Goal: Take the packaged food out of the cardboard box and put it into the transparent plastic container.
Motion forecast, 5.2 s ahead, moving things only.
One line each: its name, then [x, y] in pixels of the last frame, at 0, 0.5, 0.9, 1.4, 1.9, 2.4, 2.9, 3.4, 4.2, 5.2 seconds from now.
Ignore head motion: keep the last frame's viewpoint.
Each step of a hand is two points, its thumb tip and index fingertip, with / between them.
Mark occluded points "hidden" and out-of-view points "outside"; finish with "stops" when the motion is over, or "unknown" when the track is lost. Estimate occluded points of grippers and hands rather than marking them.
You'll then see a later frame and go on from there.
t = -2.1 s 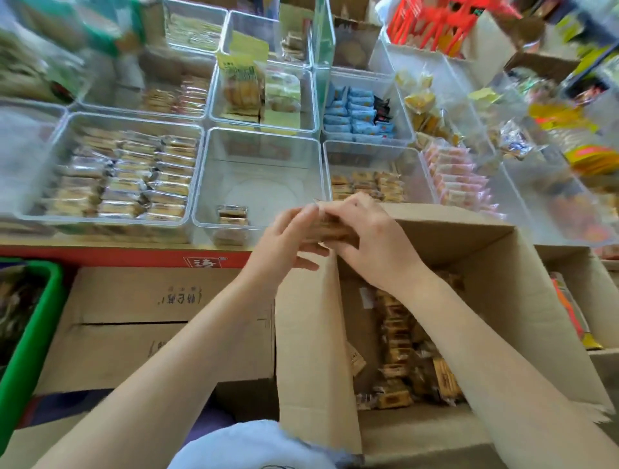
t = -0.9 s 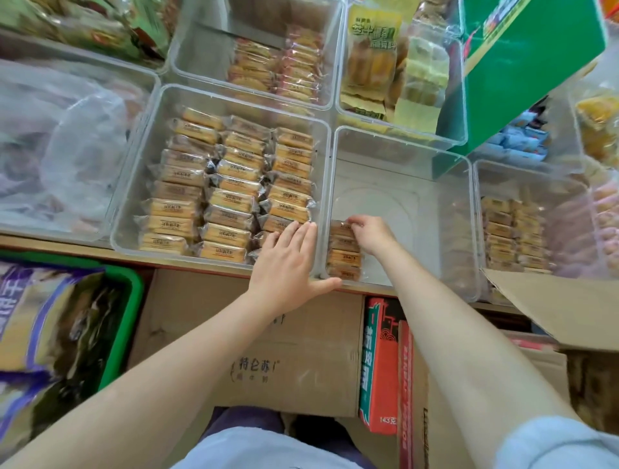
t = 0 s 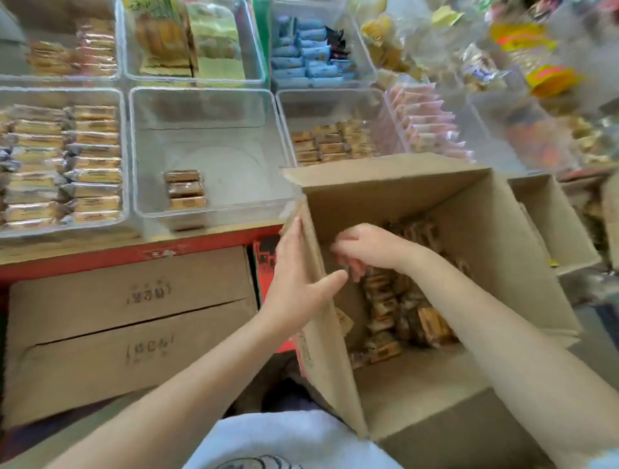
open cardboard box: [426, 300] [413, 284] [413, 286] [418, 259] [418, 259] [418, 259] [418, 259] [418, 259] [415, 297] [408, 278]
wrapped biscuit pack: hidden [340, 321] [348, 245] [243, 178] [174, 140] [187, 172] [182, 175] [183, 159] stops
wrapped biscuit pack: hidden hidden hidden hidden hidden hidden hidden hidden [366, 240] [350, 237]
left hand: [345, 267]/[301, 212] [336, 267]/[300, 216] [339, 261]/[307, 214] [219, 154]/[215, 142] [142, 181]/[112, 147] [159, 207]/[129, 160] [160, 207]/[130, 161] [153, 206]/[126, 161] [340, 279]/[305, 220] [342, 279]/[321, 221]
right hand: [336, 248]/[344, 265] [328, 321]/[325, 300] [344, 227]/[335, 241] [210, 181]/[219, 119] [176, 141]/[183, 138] [190, 173]/[189, 164] [173, 171]/[183, 161] [175, 194]/[181, 182] [364, 256]/[366, 260] [337, 241]/[356, 233]

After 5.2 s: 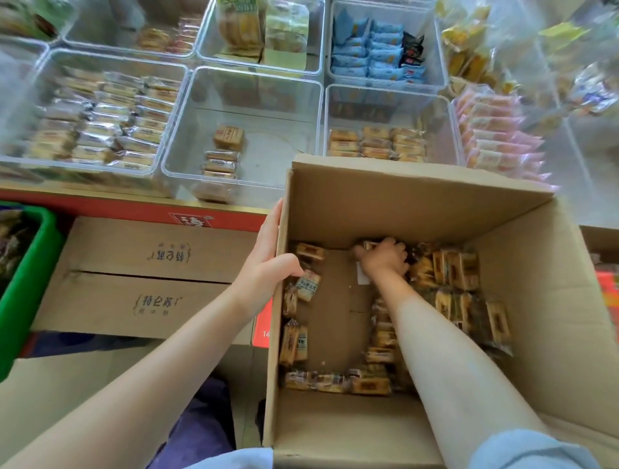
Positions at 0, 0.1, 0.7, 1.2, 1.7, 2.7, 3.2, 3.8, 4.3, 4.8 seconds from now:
open cardboard box: [430, 314] [433, 314] [443, 295] [443, 295] [443, 295] [443, 295] [443, 295] [443, 295] [433, 337] [427, 321]
wrapped biscuit pack: [368, 248] [351, 252] [257, 158] [227, 109] [231, 152] [225, 156] [225, 155] [228, 141] stops
left hand: [304, 269]/[300, 200] [307, 271]/[300, 198] [238, 157]/[242, 144] [191, 166]/[178, 120] [193, 169]/[178, 118] [194, 168]/[183, 122] [193, 169]/[182, 122] [216, 182]/[218, 155] [291, 252]/[288, 189] [301, 248]/[296, 190]
right hand: [352, 248]/[378, 246] [341, 246]/[354, 251] [260, 151]/[272, 119] [221, 106]/[223, 93] [220, 138]/[233, 138] [217, 139]/[222, 132] [214, 138]/[220, 125] [270, 114]/[263, 118] [358, 249]/[354, 250] [374, 276]/[371, 260]

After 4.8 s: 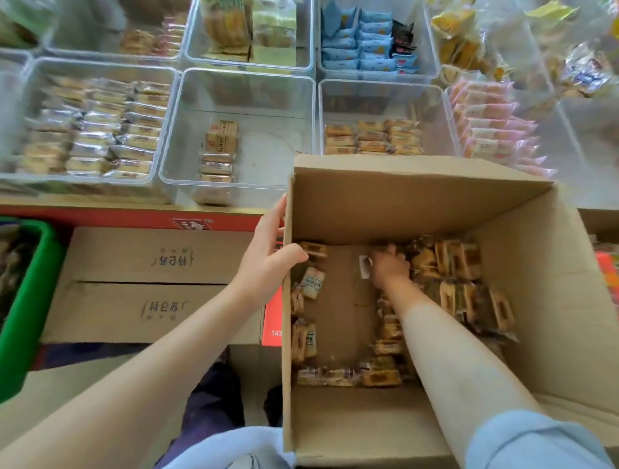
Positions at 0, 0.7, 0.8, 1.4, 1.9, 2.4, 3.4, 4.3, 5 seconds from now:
open cardboard box: [430, 309] [442, 299] [447, 274] stops
wrapped biscuit pack: [385, 253] [356, 193] [329, 177] [209, 106] [218, 133] [213, 144] [223, 143] [215, 150] [215, 150]
left hand: [308, 251]/[298, 193] [312, 213]/[308, 181] [280, 169]/[293, 170] [178, 170]/[161, 123] [183, 168]/[169, 121] [182, 168]/[169, 122] [183, 169]/[172, 126] [182, 168]/[172, 126] [178, 163]/[169, 130]
right hand: [377, 269]/[373, 253] [354, 163]/[333, 191] [327, 148]/[312, 168] [217, 119]/[214, 98] [222, 144]/[223, 132] [208, 142]/[228, 134] [217, 136]/[237, 131] [208, 129]/[225, 121] [207, 123]/[216, 145]

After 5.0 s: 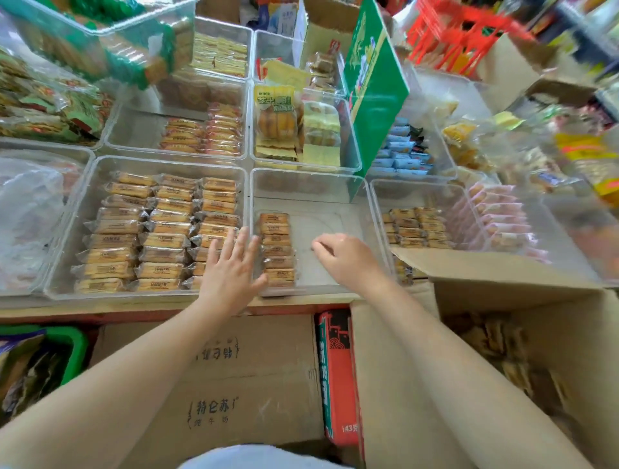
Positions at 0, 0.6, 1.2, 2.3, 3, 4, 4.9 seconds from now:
open cardboard box: [498, 358] [467, 382] [454, 366] [502, 340] [502, 340] [503, 399] [495, 382]
wrapped biscuit pack: hidden [481, 363] [490, 362] [313, 215] [273, 212] [278, 207] [278, 207]
left hand: [272, 270]/[257, 235] [461, 360]/[431, 309] [479, 362]/[443, 307] [264, 256]/[245, 222] [260, 259]/[246, 227] [487, 391]/[430, 327] [451, 378]/[443, 342]
right hand: [324, 243]/[325, 260] [490, 357]/[483, 351] [485, 354]/[473, 343] [313, 213]/[323, 205] [279, 212]/[279, 204] [472, 314]/[497, 343] [433, 360]/[428, 344]

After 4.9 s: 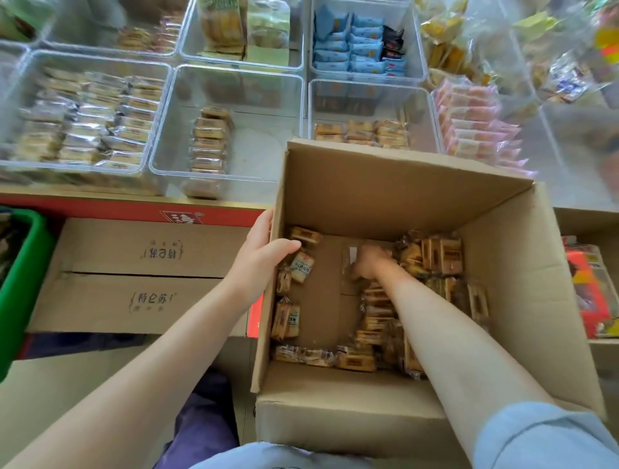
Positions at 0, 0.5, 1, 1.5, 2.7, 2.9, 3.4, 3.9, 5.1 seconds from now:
open cardboard box: [416, 295] [418, 280] [418, 280] [418, 280] [414, 311] [415, 302] [409, 300] [409, 285] [409, 285]
wrapped biscuit pack: [360, 266] [297, 169] [212, 106] [237, 190] [243, 191] stops
wrapped biscuit pack: hidden hidden hidden hidden hidden [374, 281] [352, 272] [286, 121] [236, 179]
left hand: [294, 245]/[291, 208] [292, 174]/[263, 130] [166, 146]/[150, 122] [170, 162]/[160, 136] [289, 235]/[282, 177] [289, 233]/[285, 176] [291, 233]/[293, 177] [207, 178]/[218, 186] [159, 161]/[170, 150]
right hand: [355, 269]/[357, 257] [298, 124]/[281, 154] [206, 110]/[205, 90] [240, 178]/[239, 182] [365, 264]/[365, 263] [368, 276]/[366, 265] [339, 251]/[342, 253] [275, 105]/[266, 118] [231, 175]/[238, 177]

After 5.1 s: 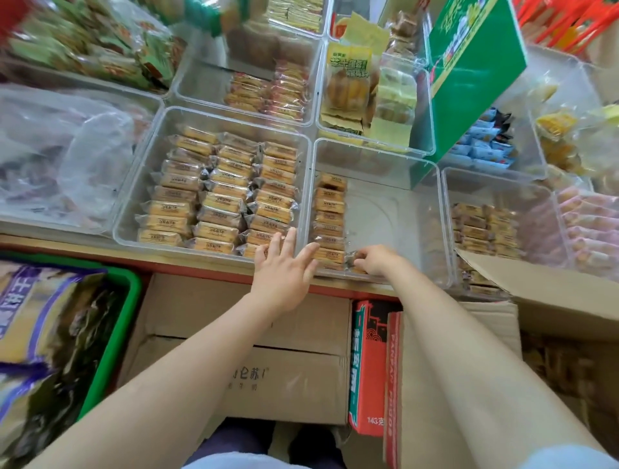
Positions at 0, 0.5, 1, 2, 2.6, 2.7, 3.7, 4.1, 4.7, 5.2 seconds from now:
open cardboard box: [527, 367] [527, 367] [541, 415] [548, 378] [548, 378] [548, 378] [548, 378] [548, 378] [548, 378] [537, 424]
wrapped biscuit pack: hidden hidden [503, 411] [562, 358] [417, 228] [406, 217] [363, 250] [361, 251] [368, 241] [368, 241]
left hand: [316, 257]/[316, 238] [473, 360]/[442, 296] [543, 444]/[496, 338] [594, 426]/[563, 320] [401, 267]/[387, 194] [375, 262]/[348, 197] [351, 265]/[327, 223] [351, 265]/[328, 222] [415, 298]/[391, 282] [529, 390]/[502, 313]
right hand: [355, 258]/[354, 255] [562, 294]/[544, 313] [501, 401]/[487, 383] [591, 352]/[545, 335] [421, 206]/[411, 223] [401, 203]/[406, 214] [357, 239]/[360, 244] [353, 246]/[354, 238] [510, 260]/[502, 295] [524, 369]/[515, 369]

